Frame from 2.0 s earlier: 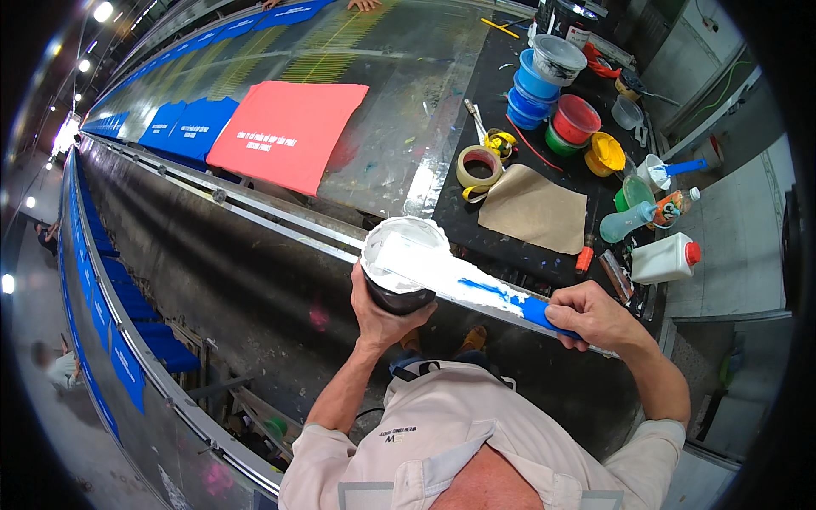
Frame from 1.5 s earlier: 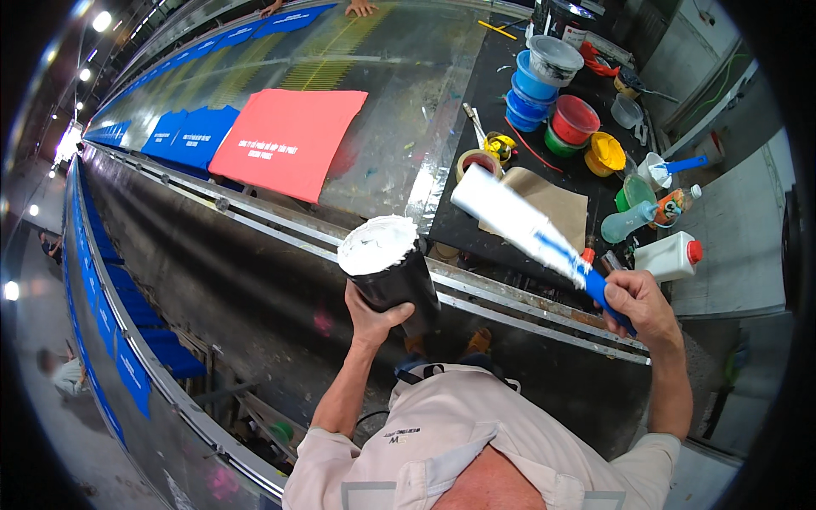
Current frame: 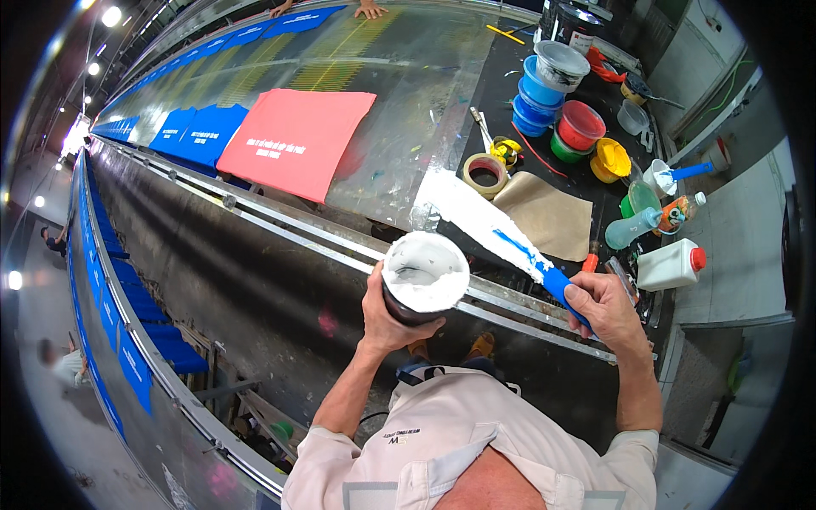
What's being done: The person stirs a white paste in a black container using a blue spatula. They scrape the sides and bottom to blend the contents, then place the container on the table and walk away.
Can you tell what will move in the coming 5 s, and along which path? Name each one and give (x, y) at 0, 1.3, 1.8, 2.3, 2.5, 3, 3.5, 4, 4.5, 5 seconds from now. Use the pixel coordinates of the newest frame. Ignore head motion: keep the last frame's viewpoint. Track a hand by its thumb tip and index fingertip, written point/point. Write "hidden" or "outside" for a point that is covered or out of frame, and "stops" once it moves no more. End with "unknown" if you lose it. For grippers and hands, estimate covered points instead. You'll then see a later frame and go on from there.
black container of white paste: (423, 280) (439, 306) (436, 288) (446, 310) (446, 311) (445, 301) (443, 294) (452, 305) (446, 307) (445, 313)
blue spatula: (510, 245) (511, 294) (554, 274) (541, 282) (533, 279) (558, 280) (544, 275) (513, 317) (496, 316) (487, 302)
left hand: (440, 319)/(392, 258) (434, 329)/(415, 267) (433, 325)/(412, 260) (429, 339)/(435, 273) (428, 339)/(436, 274) (430, 337)/(430, 270) (432, 333)/(422, 263) (438, 336)/(433, 276) (431, 335)/(422, 278) (433, 339)/(423, 281)
right hand: (565, 286)/(562, 302) (579, 316)/(581, 317) (620, 301)/(619, 302) (614, 287)/(620, 277) (609, 282)/(617, 272) (632, 278)/(638, 272) (607, 279)/(613, 272) (562, 319)/(582, 316) (551, 334)/(551, 319) (538, 321)/(540, 304)

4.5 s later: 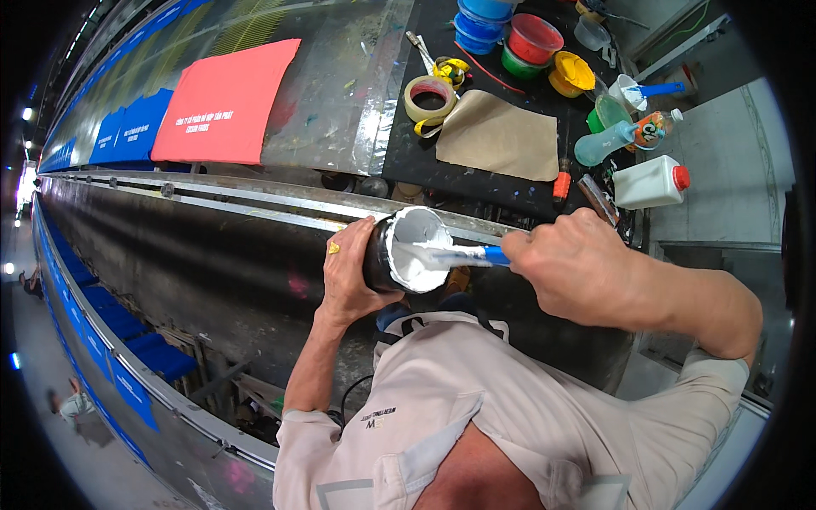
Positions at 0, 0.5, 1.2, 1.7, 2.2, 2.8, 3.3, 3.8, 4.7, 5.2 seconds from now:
blue spatula: (465, 256) (452, 242) (442, 218) (446, 228) (457, 266) (454, 237) (423, 216) (458, 213) (424, 216) (456, 244)
left hand: (398, 284)/(373, 223) (401, 288)/(374, 227) (422, 285)/(371, 225) (406, 313)/(383, 224) (412, 290)/(387, 221) (417, 304)/(388, 222) (411, 301)/(371, 221) (407, 310)/(367, 226) (405, 316)/(385, 218) (411, 277)/(380, 209)
right hand: (532, 271)/(531, 252) (515, 256)/(515, 237) (481, 203)/(488, 196) (519, 194)/(517, 184) (510, 265)/(515, 253) (511, 246)/(510, 234) (491, 223)/(506, 207) (552, 219)/(547, 202) (496, 196)/(482, 179) (516, 246)/(520, 234)

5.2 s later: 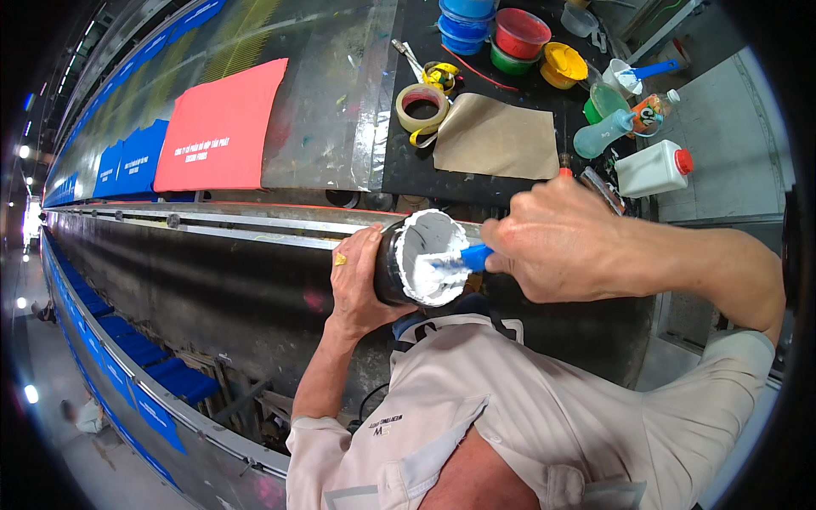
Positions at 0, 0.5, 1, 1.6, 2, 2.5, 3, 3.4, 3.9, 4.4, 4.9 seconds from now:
black container of white paste: (421, 259) (399, 257) (391, 262) (393, 258) (390, 253) (401, 258) (417, 252) (431, 257) (453, 260) (492, 251) (525, 184)
blue spatula: (456, 260) (441, 266) (408, 222) (415, 267) (419, 214) (434, 265) (437, 260) (447, 257) (478, 245) (543, 258) (615, 177)
left hand: (419, 291)/(379, 230) (385, 269)/(357, 242) (389, 280)/(351, 241) (392, 284)/(358, 241) (398, 291)/(353, 232) (402, 293)/(366, 234) (434, 298)/(383, 222) (448, 298)/(396, 224) (462, 292)/(409, 225) (490, 288)/(440, 218) (522, 226)/(477, 162)
right hand: (516, 257)/(520, 243) (490, 273)/(512, 272) (483, 219)/(489, 199) (460, 284)/(480, 275) (490, 214)/(494, 198) (481, 268)/(501, 253) (526, 259)/(525, 241) (535, 258)/(540, 246) (554, 256)/(551, 243) (583, 286)/(584, 262) (675, 253)/(685, 230)

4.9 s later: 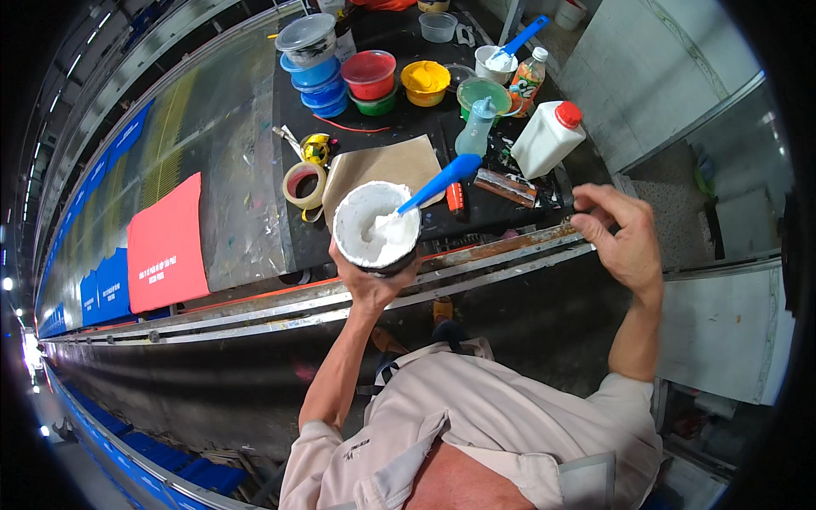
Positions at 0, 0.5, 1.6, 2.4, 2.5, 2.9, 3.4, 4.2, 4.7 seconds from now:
black container of white paste: (376, 229) (419, 201) (434, 187) (434, 187) (434, 187) (434, 187) (434, 187) hidden hidden
blue spatula: (427, 193) (464, 158) (472, 155) (472, 155) (472, 155) (472, 155) (472, 155) hidden hidden
left hand: (416, 258)/(348, 221) (448, 233)/(387, 201) (315, 293)/(348, 258) (277, 421)/(297, 383) (290, 422)/(307, 399) (357, 452)/(368, 454) (345, 451)/(353, 453) (303, 437)/(317, 441) (220, 437)/(231, 441)
right hand: (573, 221)/(577, 191) (555, 265)/(558, 255) (550, 212)/(469, 225) (360, 318)/(344, 346) (340, 351)/(345, 360) (352, 386)/(355, 369) (332, 357)/(341, 345) (226, 358)/(234, 350) (221, 355)/(229, 350)

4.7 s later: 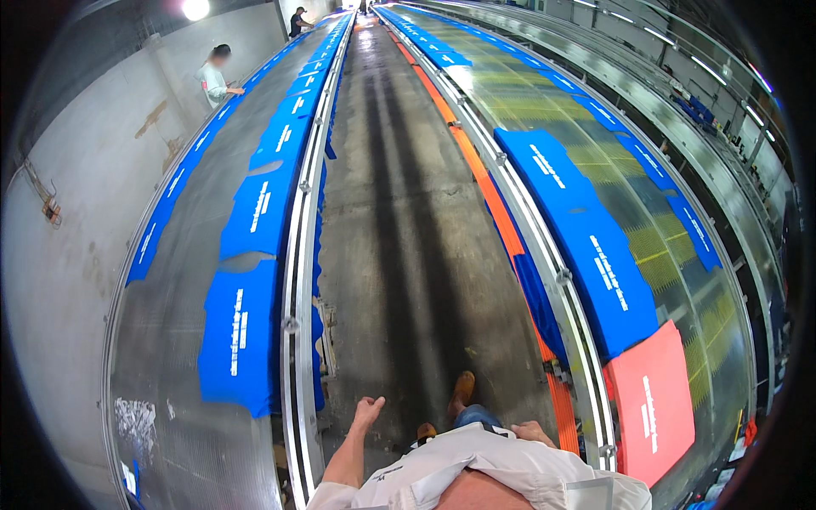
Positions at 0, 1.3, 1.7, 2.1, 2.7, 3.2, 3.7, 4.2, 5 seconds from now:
left hand: (383, 400)/(373, 403) (352, 249)/(343, 257) (359, 218)/(351, 227) (357, 202)/(352, 213) (360, 140)/(355, 149) (351, 135)/(347, 143) (361, 131)/(359, 136) (349, 111)/(346, 114) (359, 93)/(356, 97)
right hand: (511, 428)/(514, 434) (473, 280)/(478, 289) (444, 219)/(449, 227) (444, 173)/(448, 178) (431, 150)/(435, 154) (418, 134)/(422, 139) (414, 99)/(416, 104) (411, 103)/(414, 106) (403, 78)/(405, 82)

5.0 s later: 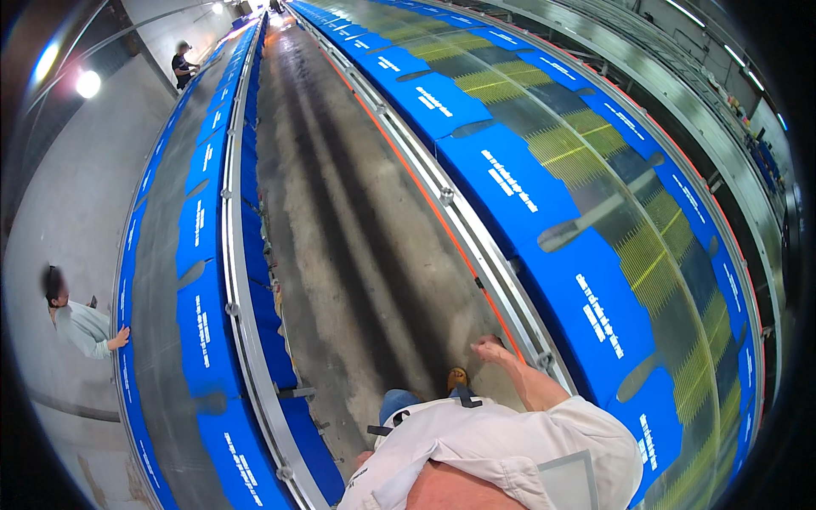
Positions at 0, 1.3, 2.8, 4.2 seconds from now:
left hand: (376, 440)/(375, 449) (305, 278)/(304, 289) (280, 173)/(279, 182) (276, 103)/(274, 110)
right hand: (470, 350)/(475, 352) (414, 232)/(420, 232) (354, 145)/(356, 146) (325, 91)/(327, 90)

